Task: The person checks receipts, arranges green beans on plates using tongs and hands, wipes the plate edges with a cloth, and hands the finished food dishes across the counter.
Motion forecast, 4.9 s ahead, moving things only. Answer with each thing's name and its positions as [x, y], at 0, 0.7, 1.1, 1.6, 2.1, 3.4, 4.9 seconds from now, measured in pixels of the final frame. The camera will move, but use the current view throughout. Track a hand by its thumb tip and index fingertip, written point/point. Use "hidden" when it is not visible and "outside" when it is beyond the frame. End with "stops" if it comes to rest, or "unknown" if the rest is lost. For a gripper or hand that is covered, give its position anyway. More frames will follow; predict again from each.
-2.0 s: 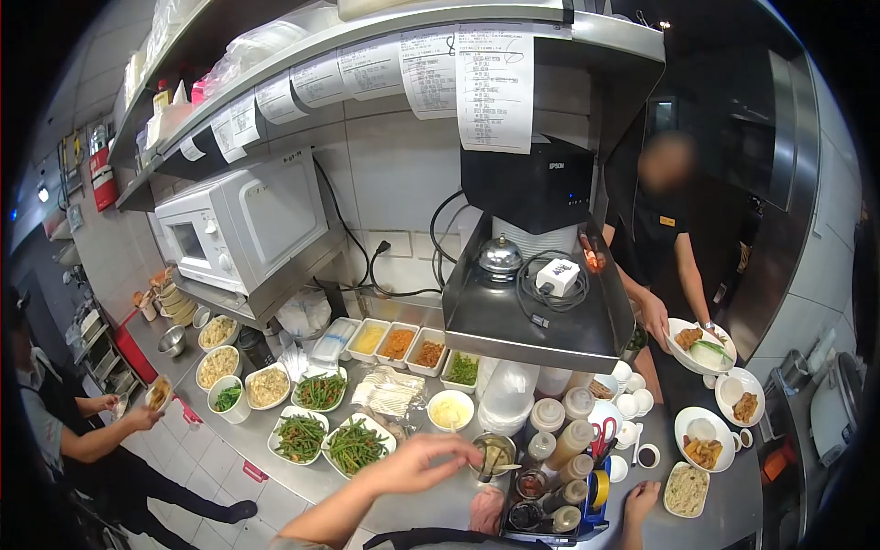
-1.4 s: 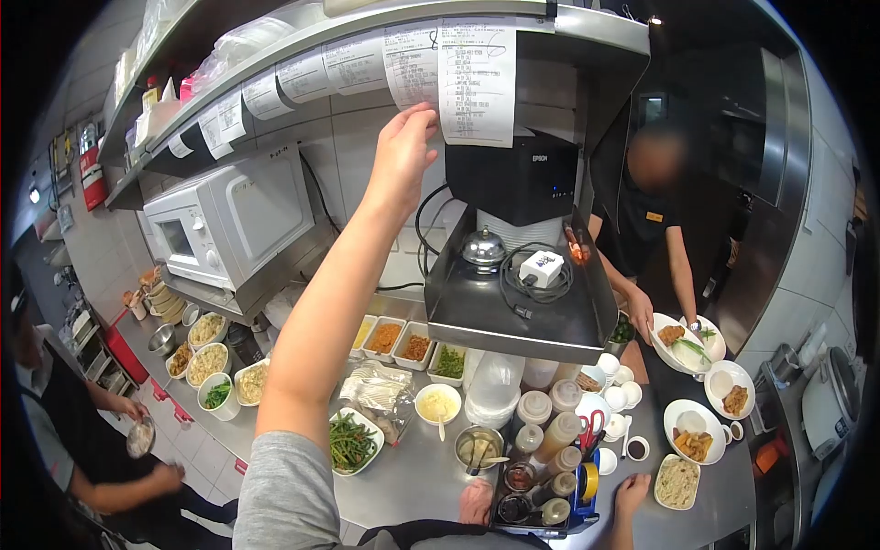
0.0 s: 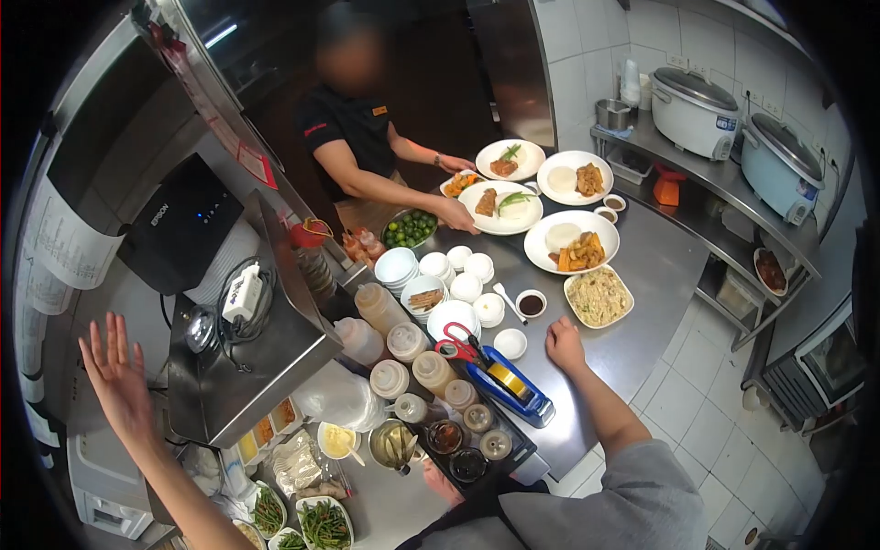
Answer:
left hand: [82, 348]/[95, 319] [149, 369]/[148, 353] [147, 378]/[133, 373] [145, 413]/[138, 418] outside [73, 363]/[69, 348] [114, 521]/[107, 511]
right hand: [551, 335]/[551, 334] [540, 211]/[582, 188] [527, 246]/[498, 241] [494, 500]/[487, 477] [429, 510]/[429, 481] [437, 497]/[439, 494] [402, 511]/[399, 508]

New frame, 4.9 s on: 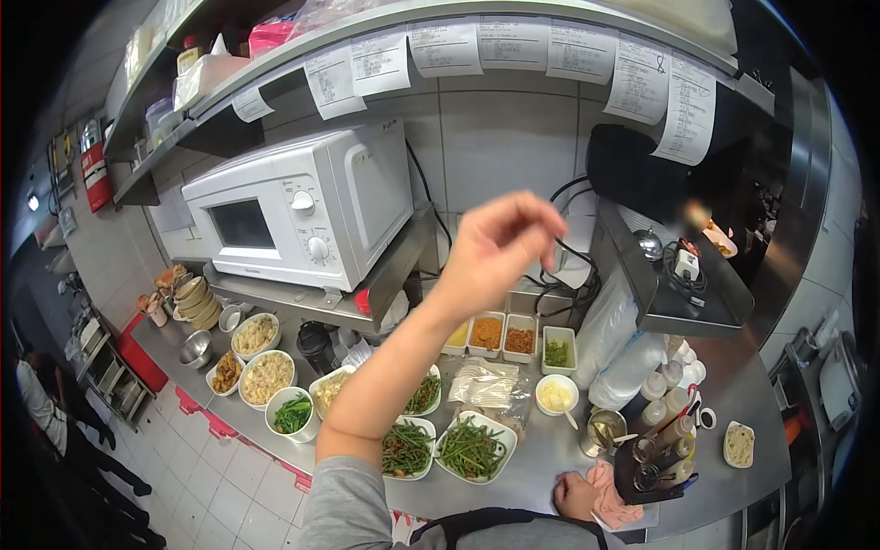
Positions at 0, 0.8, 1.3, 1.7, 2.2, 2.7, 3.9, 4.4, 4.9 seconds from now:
left hand: [557, 251]/[569, 234] [82, 266]/[91, 176] [302, 286]/[358, 247] [366, 262]/[423, 240] [353, 268]/[417, 258] [337, 257]/[415, 264] unknown

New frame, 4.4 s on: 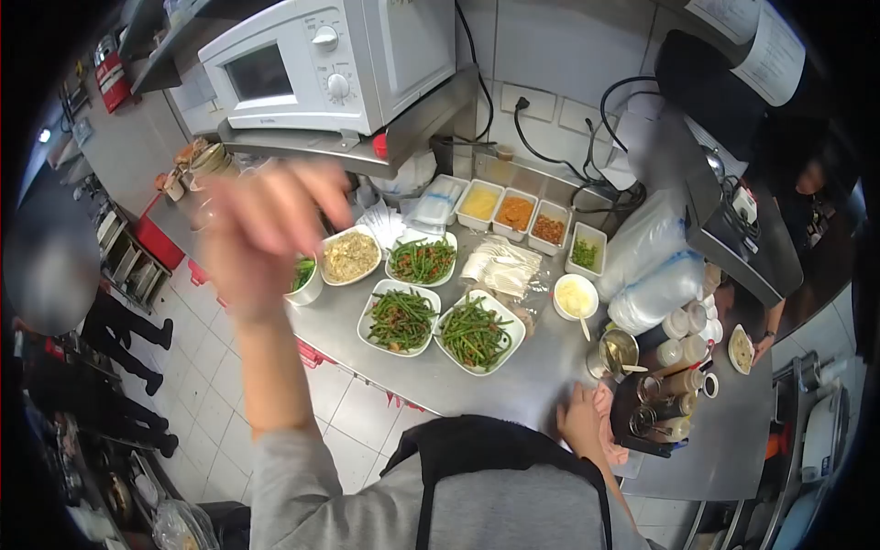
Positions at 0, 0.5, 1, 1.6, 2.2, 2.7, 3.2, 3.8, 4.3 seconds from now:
paper receipt marked with a handwritten 8: [725, 14] hidden hidden [718, 1] [546, 364] stops
red pen: hidden hidden hidden [552, 365] [602, 423] [558, 396] [561, 397] [561, 403] [587, 401]
left hand: [189, 192]/[265, 251] [620, 87]/[621, 47] [700, 10]/[704, 1] outside [534, 390]/[543, 367] [535, 388]/[538, 359] [535, 388]/[538, 360] [534, 390]/[538, 360] [534, 396]/[537, 359]
right hand: [563, 403]/[576, 384] [558, 385]/[561, 376] [539, 337]/[540, 318] [547, 378]/[552, 373] [592, 411]/[594, 413] [548, 389]/[547, 386] [554, 390]/[553, 388] [554, 397]/[552, 394] [578, 392]/[578, 386]

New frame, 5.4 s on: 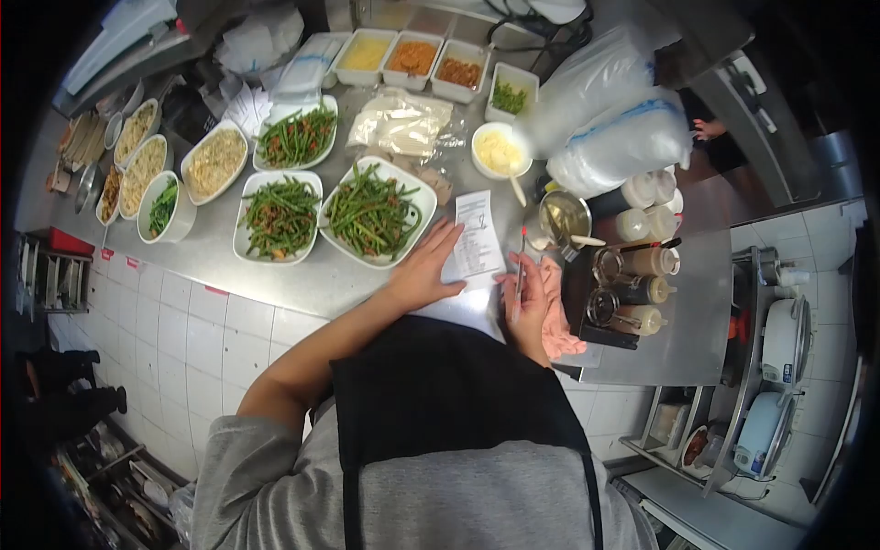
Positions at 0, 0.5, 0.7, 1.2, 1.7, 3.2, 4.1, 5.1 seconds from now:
paper receipt marked with a handwritten 8: [474, 235] outside hidden hidden hidden hidden hidden hidden
red pen: [521, 265] [521, 256] [521, 244] stops
large white square plate of green beans: [377, 212] [377, 212] [377, 212] [377, 212] [377, 212] [377, 212] [379, 214] [449, 237]
metal tongs: [561, 231] [561, 231] [561, 231] [561, 231] [561, 231] [561, 231] [552, 212] [589, 218]
left hand: [460, 282]/[461, 225] [489, 5]/outside unknown
right hand: [506, 281]/[519, 254] [494, 272]/[499, 244] [487, 278]/[492, 252] [490, 278]/[493, 252] [490, 278]/[493, 252] [499, 275]/[492, 250] [560, 207]/[561, 209] [610, 245]/[621, 239]

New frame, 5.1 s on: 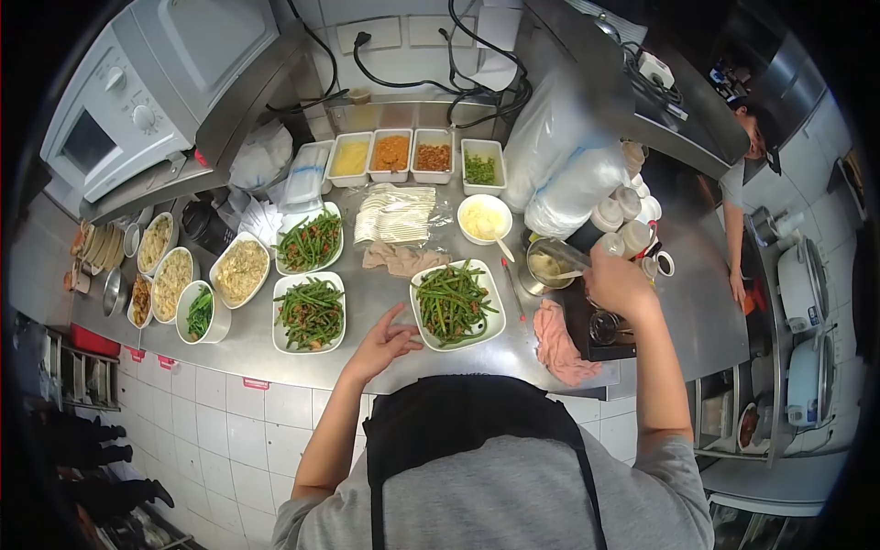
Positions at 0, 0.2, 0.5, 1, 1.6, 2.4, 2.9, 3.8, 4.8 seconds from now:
metal tongs: [567, 256] [500, 294] [442, 288] [447, 294] [481, 277] [490, 282] [491, 267] [472, 275] [499, 294]
left hand: [408, 334]/[401, 306] [411, 327]/[404, 302] [433, 333]/[430, 314] stops
right hand: [588, 272]/[597, 263] [521, 308]/[536, 301] [463, 293]/[468, 293] [463, 305]/[475, 302] [497, 287]/[507, 285] [501, 289]/[515, 291] [513, 275]/[516, 271] [486, 280]/[496, 284] [516, 305]/[527, 303]

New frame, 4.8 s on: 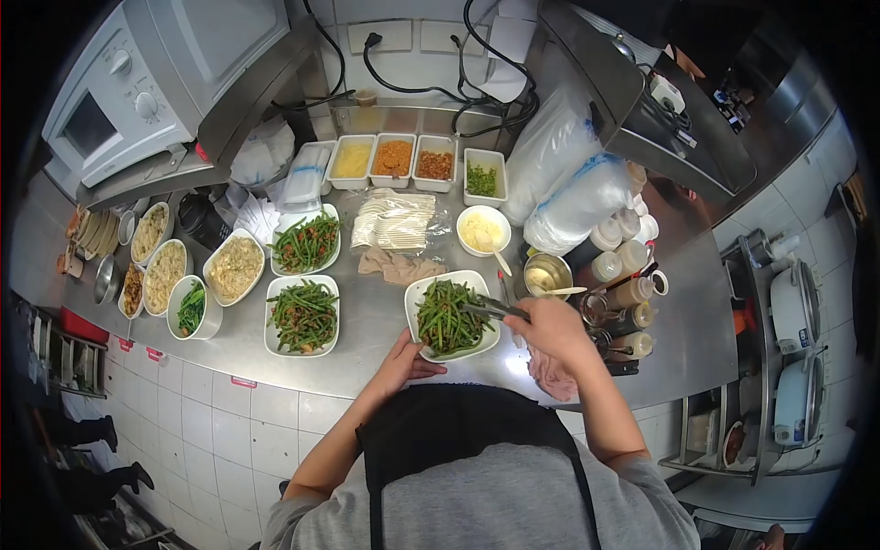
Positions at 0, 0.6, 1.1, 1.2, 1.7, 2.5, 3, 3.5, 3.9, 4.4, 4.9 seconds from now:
metal tongs: [495, 308] [450, 348] [465, 326] [470, 318] [492, 338] [538, 323] [525, 320] [509, 306] [578, 293] [563, 284] [561, 287]
left hand: [421, 342]/[424, 326] [421, 341]/[429, 331] [422, 345]/[427, 332] [420, 344]/[418, 327] [418, 345]/[410, 328] [439, 320]/[433, 311] [422, 316]/[421, 300] [410, 308]/[413, 290] [411, 309]/[419, 288] [571, 25]/outside unknown
right hand: [512, 321]/[523, 318] [474, 359]/[479, 353] [489, 332]/[483, 323] [490, 327]/[487, 320] [502, 347]/[501, 332] [552, 341]/[556, 330] [534, 338]/[541, 328] [512, 323]/[522, 318] [579, 311]/[586, 307] [569, 302]/[584, 282] [564, 361]/[566, 350]

